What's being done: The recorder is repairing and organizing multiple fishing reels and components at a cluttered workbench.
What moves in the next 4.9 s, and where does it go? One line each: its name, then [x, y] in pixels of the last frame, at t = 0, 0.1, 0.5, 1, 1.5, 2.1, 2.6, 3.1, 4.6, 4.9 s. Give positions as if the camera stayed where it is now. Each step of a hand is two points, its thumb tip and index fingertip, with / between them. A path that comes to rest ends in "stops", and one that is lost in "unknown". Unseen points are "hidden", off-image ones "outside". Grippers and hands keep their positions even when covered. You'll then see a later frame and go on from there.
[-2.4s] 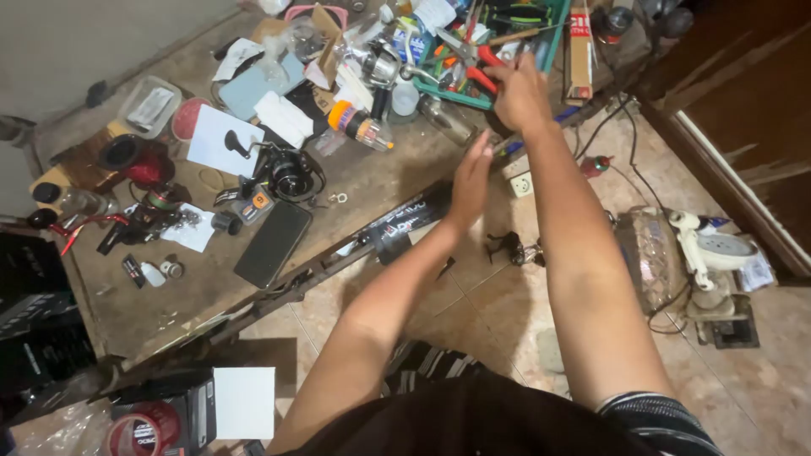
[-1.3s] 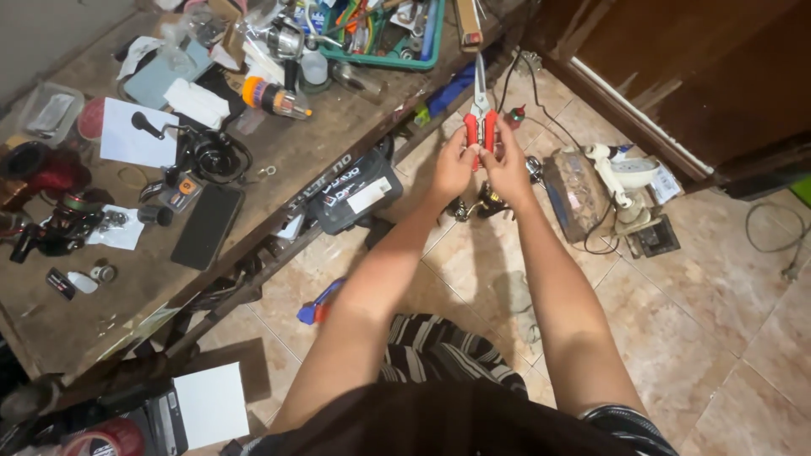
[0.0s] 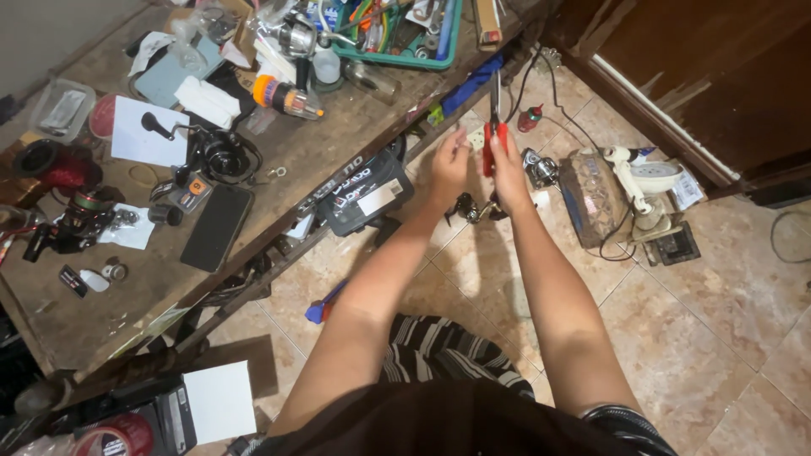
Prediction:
red-handled snips: [495, 124] [496, 113] [456, 65] [471, 73] [503, 131] [492, 190] [493, 192] [495, 195] [484, 166] [481, 157]
left hand: [464, 143]/[464, 127] [463, 132]/[461, 116] [422, 92]/[417, 73] [419, 96]/[418, 78] [463, 122]/[467, 106] [450, 188]/[449, 182] [443, 192]/[444, 171] [461, 164]/[464, 158] [455, 134]/[464, 133] [451, 127]/[457, 125]
right hand: [497, 137]/[487, 128] [494, 128]/[491, 114] [452, 85]/[472, 39] [467, 106]/[498, 57] [499, 155]/[522, 127] [488, 209]/[509, 183] [490, 214]/[509, 181] [489, 216]/[509, 190] [483, 190]/[503, 157] [484, 179]/[498, 148]

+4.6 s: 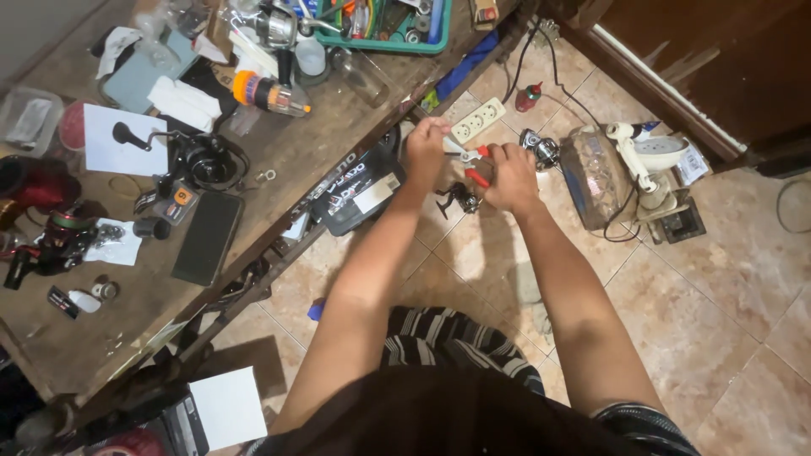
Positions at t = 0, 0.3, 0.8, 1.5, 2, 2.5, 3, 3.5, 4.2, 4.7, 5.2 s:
red-handled snips: [469, 158] [465, 149] [478, 159] [461, 154] [465, 156] [449, 147] [463, 151] [451, 182] [441, 157] [445, 159] [452, 160]
left hand: [438, 126]/[447, 124] [433, 118]/[440, 115] [428, 115]/[437, 113] [425, 118]/[435, 117] [423, 115]/[429, 113] [420, 122]/[422, 115] [419, 118]/[424, 114] [420, 115]/[427, 110] [421, 118]/[425, 112] [418, 117]/[422, 110] [430, 117]/[435, 116]
right hand: [469, 184]/[488, 149] [470, 173]/[482, 139] [483, 189]/[497, 154] [472, 178]/[477, 150] [467, 183]/[486, 153] [455, 176]/[466, 144] [460, 177]/[474, 161] [466, 171]/[433, 191] [447, 154]/[430, 161] [451, 162]/[430, 165] [465, 168]/[435, 167]

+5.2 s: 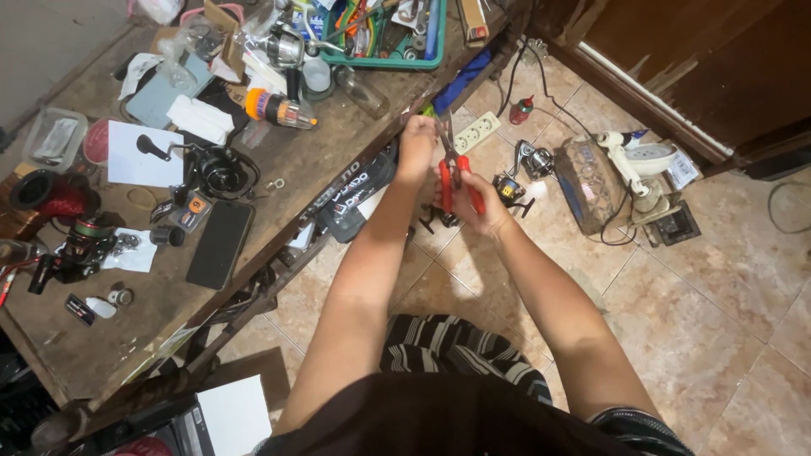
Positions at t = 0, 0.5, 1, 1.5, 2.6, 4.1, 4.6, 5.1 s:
red-handled snips: [454, 163] [458, 156] [503, 112] [486, 110] [397, 69] [378, 50] [386, 30] [386, 30]
left hand: [431, 125]/[436, 124] [434, 129]/[439, 129] [442, 152]/[438, 134] [399, 116]/[397, 95] [344, 133]/[337, 119] [343, 150]/[331, 133] [346, 150]/[336, 132] [354, 154]/[341, 133]
right hand: [466, 170]/[437, 170] [474, 161]/[443, 165] [538, 126]/[477, 122] [524, 116]/[451, 119] [399, 103]/[411, 58] [374, 67]/[394, 0] [428, 48]/[431, 9] [423, 66]/[413, 32]

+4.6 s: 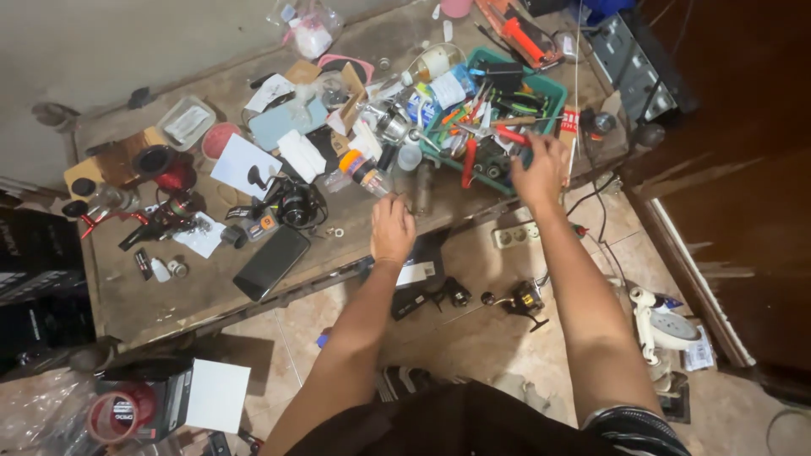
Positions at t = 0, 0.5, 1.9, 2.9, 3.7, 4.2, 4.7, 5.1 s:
black spinning reel: [293, 201] [293, 201] [293, 201] [296, 209] [311, 168] [321, 169] [352, 178] [433, 200]
left hand: [406, 213]/[405, 195] [411, 219]/[409, 198] [366, 292]/[346, 267] [301, 235]/[280, 212] [321, 176]/[315, 163] [333, 181]/[324, 162] [356, 184]/[354, 166] [429, 196]/[432, 176]
right hand: [512, 161]/[529, 132] [502, 175]/[506, 147] [435, 286]/[439, 260] [328, 227]/[348, 192] [330, 159]/[334, 151] [350, 151]/[351, 142] [389, 159]/[390, 151] [473, 178]/[472, 165]

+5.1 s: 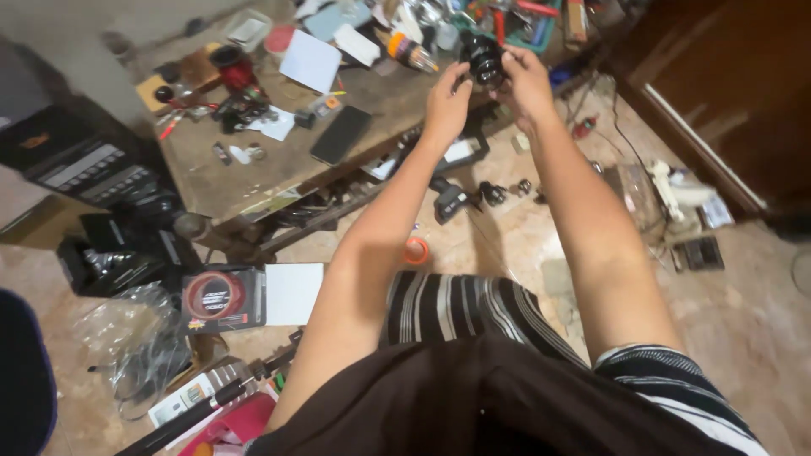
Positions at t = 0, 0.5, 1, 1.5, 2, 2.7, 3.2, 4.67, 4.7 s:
black spinning reel: [483, 61] [561, 117] [553, 211] [561, 217] [556, 227] [544, 226] stops
black smartphone: [341, 134] [341, 134] [341, 134] [341, 134] [341, 134] [341, 134] [341, 134] [317, 148] [316, 148]
left hand: [468, 82]/[467, 65] [538, 140]/[539, 125] [533, 223]/[533, 208] [552, 209]/[555, 206] [532, 218]/[533, 213] [497, 175]/[493, 160] [361, 132]/[348, 116] [327, 161]/[317, 154] [325, 161]/[316, 154]
right hand: [506, 56]/[502, 47] [576, 124]/[574, 116] [562, 217]/[561, 212] [563, 227]/[567, 222] [567, 231]/[569, 229] [555, 176]/[569, 167] [389, 122]/[395, 102] [350, 158]/[338, 152] [349, 158]/[336, 152]

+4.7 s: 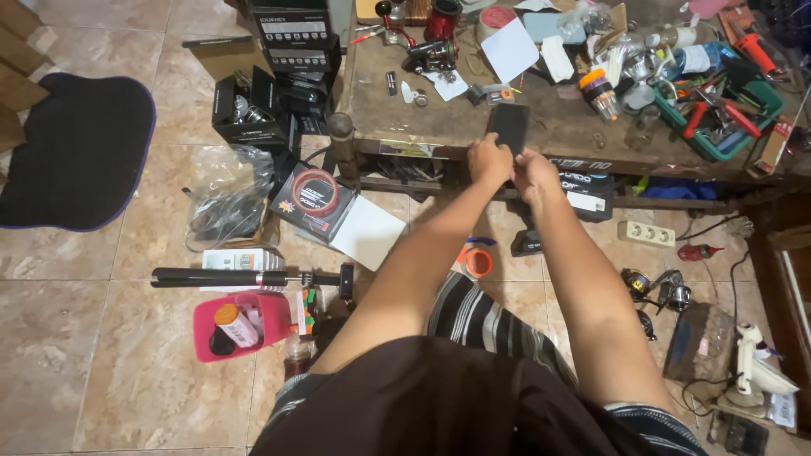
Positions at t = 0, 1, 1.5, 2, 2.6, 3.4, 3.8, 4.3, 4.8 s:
black smartphone: [507, 130] [372, 100] [360, 113] [376, 112] stops
black reel with red handle: [431, 57] [431, 57] [431, 57] [419, 71] [431, 71] [449, 79] [528, 54] [723, 127] [765, 263]
left hand: [504, 146]/[496, 134] [378, 102]/[367, 104] [392, 90]/[379, 86] [401, 67]/[395, 69] [422, 73]/[424, 70] [433, 76]/[440, 76] [505, 66]/[513, 60] [689, 132]/[702, 129] [736, 255]/[744, 257]
right hand: [518, 156]/[510, 145] [394, 124]/[383, 123] [391, 118]/[389, 129] [442, 101]/[434, 101] [450, 72]/[445, 65] [471, 84]/[466, 73] [549, 67]/[548, 52] [753, 147]/[759, 133] [773, 289]/[787, 281]

